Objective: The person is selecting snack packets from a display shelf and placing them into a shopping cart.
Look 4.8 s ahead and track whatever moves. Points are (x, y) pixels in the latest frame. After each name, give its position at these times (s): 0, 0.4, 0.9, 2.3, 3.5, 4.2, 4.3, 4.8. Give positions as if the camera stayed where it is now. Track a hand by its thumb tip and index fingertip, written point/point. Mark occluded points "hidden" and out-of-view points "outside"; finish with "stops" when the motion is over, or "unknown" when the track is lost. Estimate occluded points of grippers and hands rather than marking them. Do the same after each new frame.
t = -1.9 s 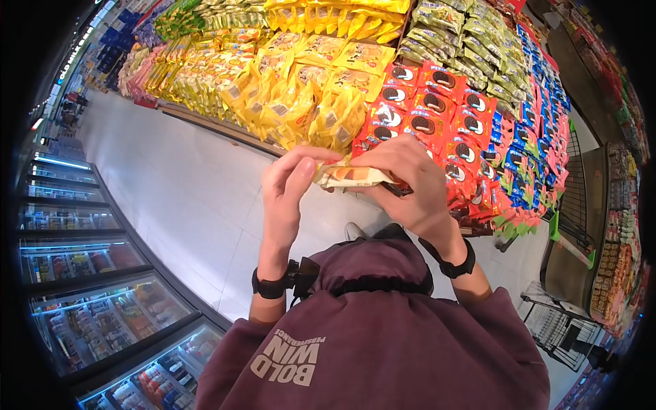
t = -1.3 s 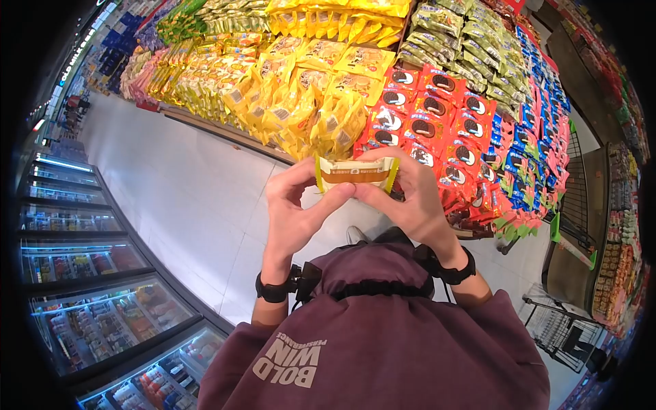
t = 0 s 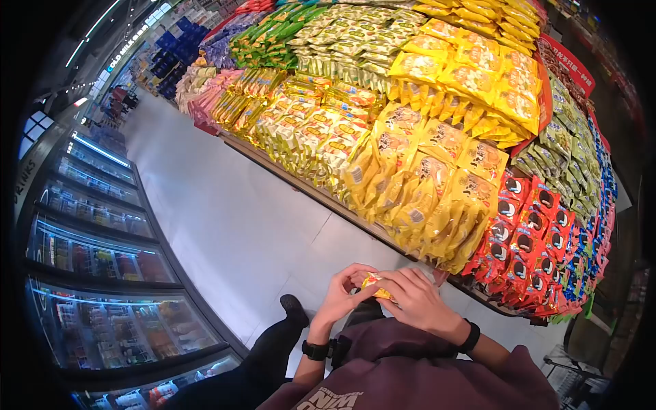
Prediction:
white and yellow pastry packet: (377, 286) (302, 242) (279, 179) (255, 98) (275, 97) stops
left hand: (378, 289)/(376, 273) (304, 245)/(306, 232) (278, 184)/(282, 178) (248, 90)/(251, 93) (268, 94)/(266, 96) (271, 94)/(270, 91) (272, 91)/(272, 87) (275, 90)/(275, 85)
right hand: (383, 297)/(381, 282) (304, 255)/(300, 236) (283, 187)/(282, 170) (268, 95)/(271, 99) (276, 105)/(289, 96) (274, 103)/(281, 95) stops

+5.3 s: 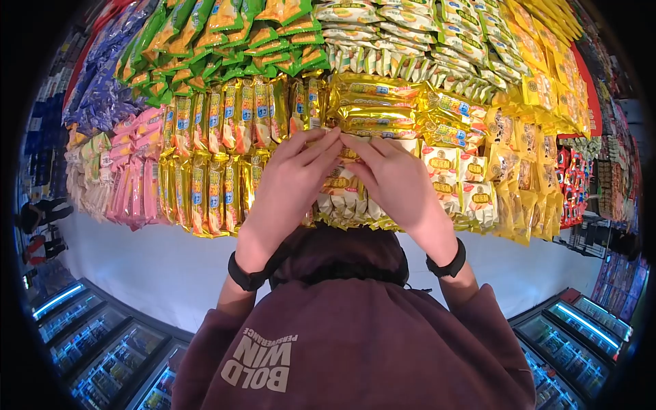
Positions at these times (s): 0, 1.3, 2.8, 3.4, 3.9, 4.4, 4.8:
white and yellow pastry packet: hidden (394, 154) (376, 163) (394, 167) (400, 171) (392, 155) (397, 155)
left hand: (330, 166)/(341, 139) (363, 179)/(371, 153) (371, 156)/(366, 142) (363, 146)/(357, 139) (387, 170)/(380, 144) (356, 179)/(362, 165) (364, 201)/(363, 179)
right hand: (351, 166)/(351, 137) (406, 165)/(406, 145) (408, 150)/(409, 153) (428, 150)/(428, 159) (406, 193)/(405, 158) (400, 175)/(403, 160) (401, 191)/(404, 179)

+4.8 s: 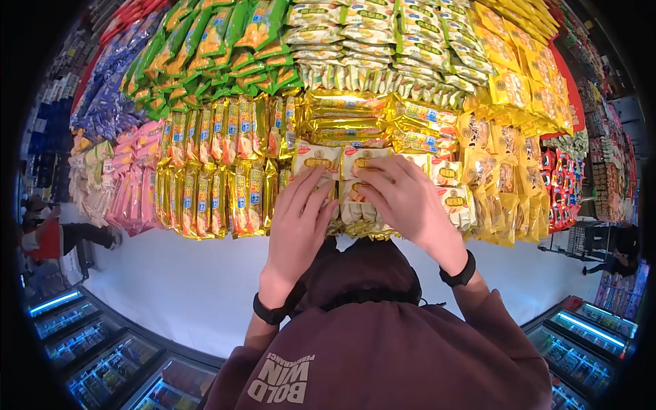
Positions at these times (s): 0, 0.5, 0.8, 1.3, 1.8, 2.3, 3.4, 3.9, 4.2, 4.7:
left hand: (332, 204)/(329, 183) (421, 241)/(426, 231) (449, 270)/(453, 263) (441, 325)/(438, 321) (486, 312)/(483, 309) (559, 269)/(558, 266) (592, 211)/(591, 206) (585, 196)/(581, 198) (585, 201)/(581, 203) (581, 214)/(578, 213)
right hand: (366, 193)/(367, 182) (450, 282)/(447, 275) (481, 296)/(480, 290) (474, 332)/(470, 329) (515, 319)/(513, 315) (574, 261)/(574, 257) (585, 200)/(585, 196) (589, 205)/(589, 199) (590, 211)/(588, 205) (590, 222)/(589, 214)

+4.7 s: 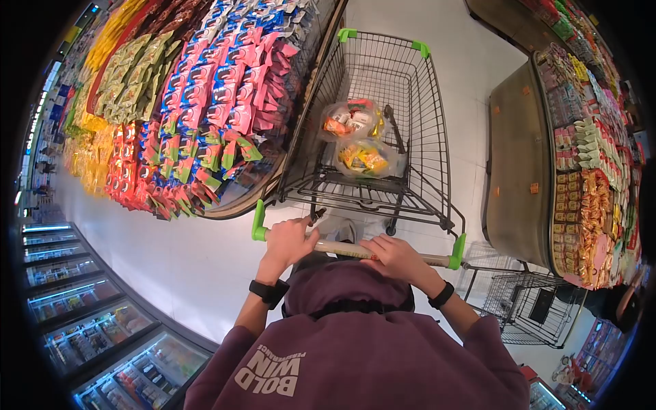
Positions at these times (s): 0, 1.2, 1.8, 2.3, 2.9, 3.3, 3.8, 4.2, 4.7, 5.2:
shopping cart with green corners: (373, 138) (343, 177) (335, 196) (340, 180) (346, 158) (349, 160) (345, 164) (341, 169) (341, 167) (342, 162)
light green cookie packet: hidden hidden hidden hidden hidden hidden hidden hidden (362, 184) (285, 186)
left hand: (315, 230)/(308, 227) (289, 268)/(285, 265) (279, 289)/(275, 285) (276, 280)/(275, 266) (285, 260)/(284, 237) (283, 258)/(285, 237) (270, 239)/(270, 225) (269, 238)/(270, 225) (269, 238)/(269, 225) (251, 209)/(258, 195)
right hand: (365, 265)/(364, 243) (331, 296)/(344, 259) (319, 316)/(329, 289) (319, 317)/(333, 283) (333, 294)/(346, 263) (336, 208)/(344, 207) (363, 179)/(363, 167) (360, 171)/(360, 178) (356, 166)/(357, 170) (296, 180)/(310, 179)

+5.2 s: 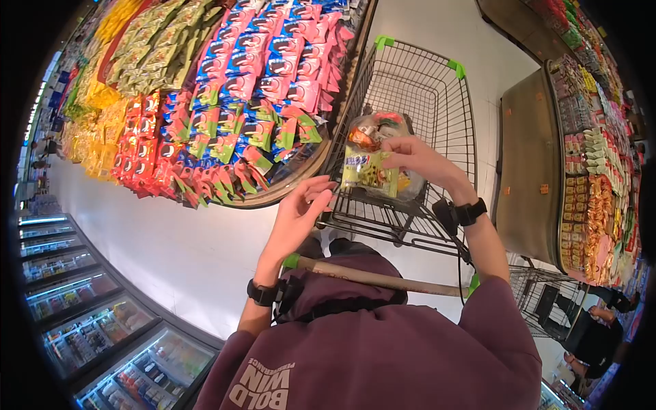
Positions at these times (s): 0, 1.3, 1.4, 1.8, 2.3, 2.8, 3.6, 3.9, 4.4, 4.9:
light green cookie packet: (369, 170) (289, 195) (290, 194) (299, 197) (297, 196) (294, 199) (292, 201) (289, 203) (230, 204) (146, 214)
left hand: (326, 194)/(329, 179) (289, 197)/(287, 189) (292, 197)/(288, 189) (284, 196)/(283, 189) (290, 198)/(289, 192) (289, 201)/(283, 190) (290, 213)/(278, 190) (277, 206)/(271, 187) (201, 195)/(202, 183) (80, 164)/(87, 176)
right hand: (383, 165)/(397, 165) (304, 191)/(302, 174) (299, 191)/(299, 181) (299, 183)/(299, 181) (299, 191)/(300, 188) (294, 192)/(296, 184) (297, 215)/(297, 185) (294, 226)/(292, 187) (236, 222)/(229, 187) (152, 229)/(144, 200)

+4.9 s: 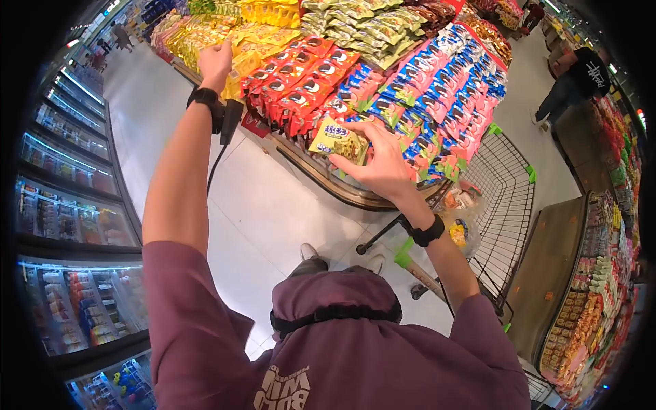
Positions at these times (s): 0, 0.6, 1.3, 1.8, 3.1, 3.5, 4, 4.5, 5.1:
light green cookie packet: (340, 141) (285, 110) (319, 78) (335, 75) (327, 67) (340, 75) (345, 80) (343, 77) (336, 81)
left hand: (236, 40)/(231, 57) (291, 77)/(295, 94) (310, 85)/(316, 69) (320, 64)/(309, 66) (326, 72)/(326, 58) (325, 66)/(328, 53) (333, 77)/(333, 76) (323, 57)/(331, 68) (326, 85)/(334, 67)
right hand: (337, 159)/(349, 129) (277, 126)/(291, 96) (339, 87)/(344, 80) (359, 69)/(361, 75) (334, 79)/(342, 51) (345, 84)/(348, 67) (357, 70)/(355, 74) (366, 68)/(360, 77) (351, 90)/(344, 70)

